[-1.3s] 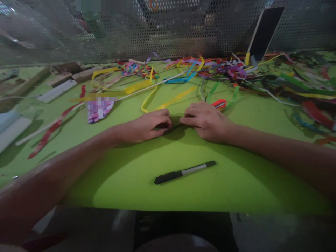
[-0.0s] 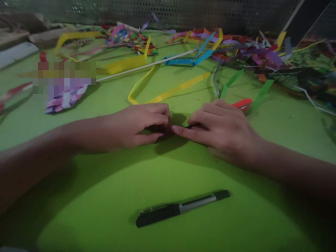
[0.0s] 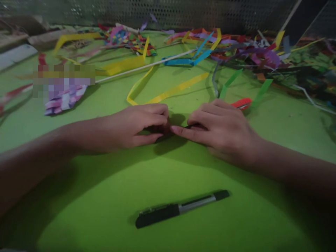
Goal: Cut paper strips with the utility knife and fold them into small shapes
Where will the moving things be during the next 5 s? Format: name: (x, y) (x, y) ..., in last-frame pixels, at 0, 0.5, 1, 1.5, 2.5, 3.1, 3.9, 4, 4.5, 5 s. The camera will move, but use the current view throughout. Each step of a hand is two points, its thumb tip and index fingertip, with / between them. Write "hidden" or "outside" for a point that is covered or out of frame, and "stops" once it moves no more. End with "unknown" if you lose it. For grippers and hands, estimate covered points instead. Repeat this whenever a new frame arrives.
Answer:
orange utility knife: (208, 120) (214, 121) (216, 120) (220, 117) (219, 116) (225, 117) (219, 117) (220, 117) (222, 117) (240, 119)
green paper strip: (247, 112) (253, 114) (257, 112) (258, 109) (254, 107) (266, 108) (263, 110) (264, 110) (264, 109) (265, 107)
right hand: (189, 125)/(171, 125) (195, 126)/(177, 125) (199, 124)/(179, 127) (202, 124)/(185, 126) (205, 125)/(186, 125) (212, 118)/(192, 125) (211, 120)/(186, 123) (211, 120)/(186, 123) (212, 121)/(188, 123) (209, 131)/(189, 125)

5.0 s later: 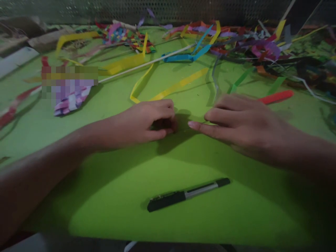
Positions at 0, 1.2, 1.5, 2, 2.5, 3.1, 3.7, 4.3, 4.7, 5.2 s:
orange utility knife: (239, 112) (230, 109) (229, 110) (255, 105) (230, 104) (225, 159) (232, 175) (233, 179) (230, 178) (229, 178)
green paper strip: (262, 99) (262, 96) (264, 96) (264, 97) (267, 93) (268, 125) (269, 160) (266, 165) stops
left hand: (169, 127)/(169, 132) (156, 131)/(163, 137) (150, 135)/(166, 138) (154, 132)/(164, 139) (155, 131)/(165, 138) (160, 137)/(164, 141) (164, 142)/(166, 141) (161, 142)/(169, 136) (160, 141)/(170, 137) (156, 142)/(171, 138)
right hand: (211, 125)/(191, 120) (212, 121)/(189, 119) (212, 117)/(190, 118) (214, 125)/(197, 134) (220, 103)/(190, 100) (211, 149)/(186, 130) (213, 170)/(186, 141) (208, 167)/(183, 140) (209, 170)/(184, 142) (211, 168)/(183, 139)

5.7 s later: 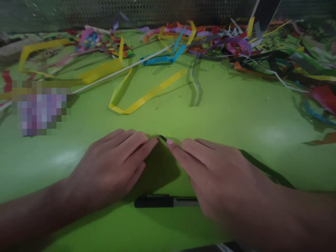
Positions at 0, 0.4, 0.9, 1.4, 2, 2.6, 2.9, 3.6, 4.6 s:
orange utility knife: (214, 176) (213, 179) (208, 181) (207, 179) (205, 177) (208, 163) (211, 178) (212, 167) (218, 154)
green paper strip: (246, 156) (243, 155) (232, 150) (233, 150) (233, 151) (241, 148) (236, 152) (240, 155) (232, 200)
left hand: (139, 150)/(158, 144) (138, 150)/(160, 144) (143, 148)/(157, 143) (142, 151)/(156, 144) (140, 150)/(153, 144) (142, 149)/(152, 142) (142, 150)/(156, 143) (139, 150)/(153, 143) (138, 145)/(156, 136)
right hand: (195, 172)/(168, 147) (195, 170)/(172, 156) (186, 171)/(164, 156) (182, 170)/(164, 155) (174, 161)/(168, 159) (183, 166)/(166, 162) (185, 165)/(169, 162) (188, 163)/(179, 167) (205, 145)/(173, 130)

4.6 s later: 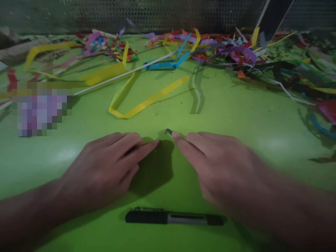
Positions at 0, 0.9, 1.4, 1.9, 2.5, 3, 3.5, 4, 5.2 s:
orange utility knife: (218, 168) (213, 168) (210, 168) (208, 166) (219, 142) (230, 132) (223, 122) (221, 129) (237, 146)
green paper strip: (231, 220) (239, 208) (232, 215) (226, 204) (225, 190) (220, 185) (218, 178) (228, 196) outside
left hand: (134, 152)/(154, 143) (137, 144)/(152, 140) (155, 153)/(156, 147) (153, 150)/(152, 152) (147, 152)/(154, 151) (150, 143)/(153, 148) (152, 143)/(150, 130) (185, 132)/(172, 122) (177, 173)/(159, 154)

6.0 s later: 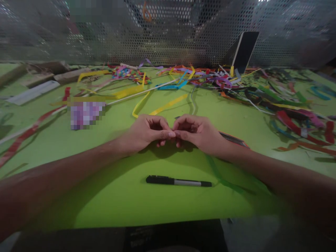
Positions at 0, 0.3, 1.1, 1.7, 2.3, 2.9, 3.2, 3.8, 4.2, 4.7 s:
left hand: (183, 139)/(168, 137) (184, 142)/(168, 136) (177, 138)/(172, 134) (177, 136)/(173, 134) (177, 135)/(173, 133) (177, 132)/(174, 132) (183, 134)/(172, 135) (182, 136)/(175, 132) (183, 137)/(175, 132) (174, 134)/(174, 133)
right hand: (166, 139)/(175, 132) (166, 138)/(175, 132) (173, 133)/(176, 134) (174, 132)/(176, 132) (166, 133)/(176, 132) (172, 129)/(176, 130) (168, 130)/(175, 131) (169, 129)/(177, 132) (174, 131)/(177, 133) (176, 136)/(178, 137)

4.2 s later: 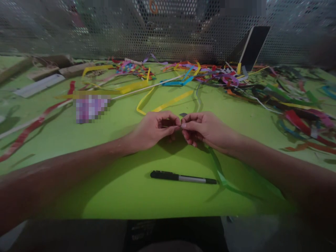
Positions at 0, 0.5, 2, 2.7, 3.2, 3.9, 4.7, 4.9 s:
left hand: (189, 134)/(180, 129) (179, 130)/(179, 129) (174, 129)/(177, 133) (177, 129)/(180, 132) (178, 128)/(180, 132) (180, 129)/(182, 127) (179, 131)/(184, 131) (182, 138)/(183, 137)
right hand: (179, 127)/(182, 129) (182, 132)/(183, 133) (181, 130)/(181, 134) (183, 132)/(183, 133) (183, 132)/(183, 133) (180, 130)/(180, 132) (180, 134)/(184, 131) (185, 135)/(186, 133)

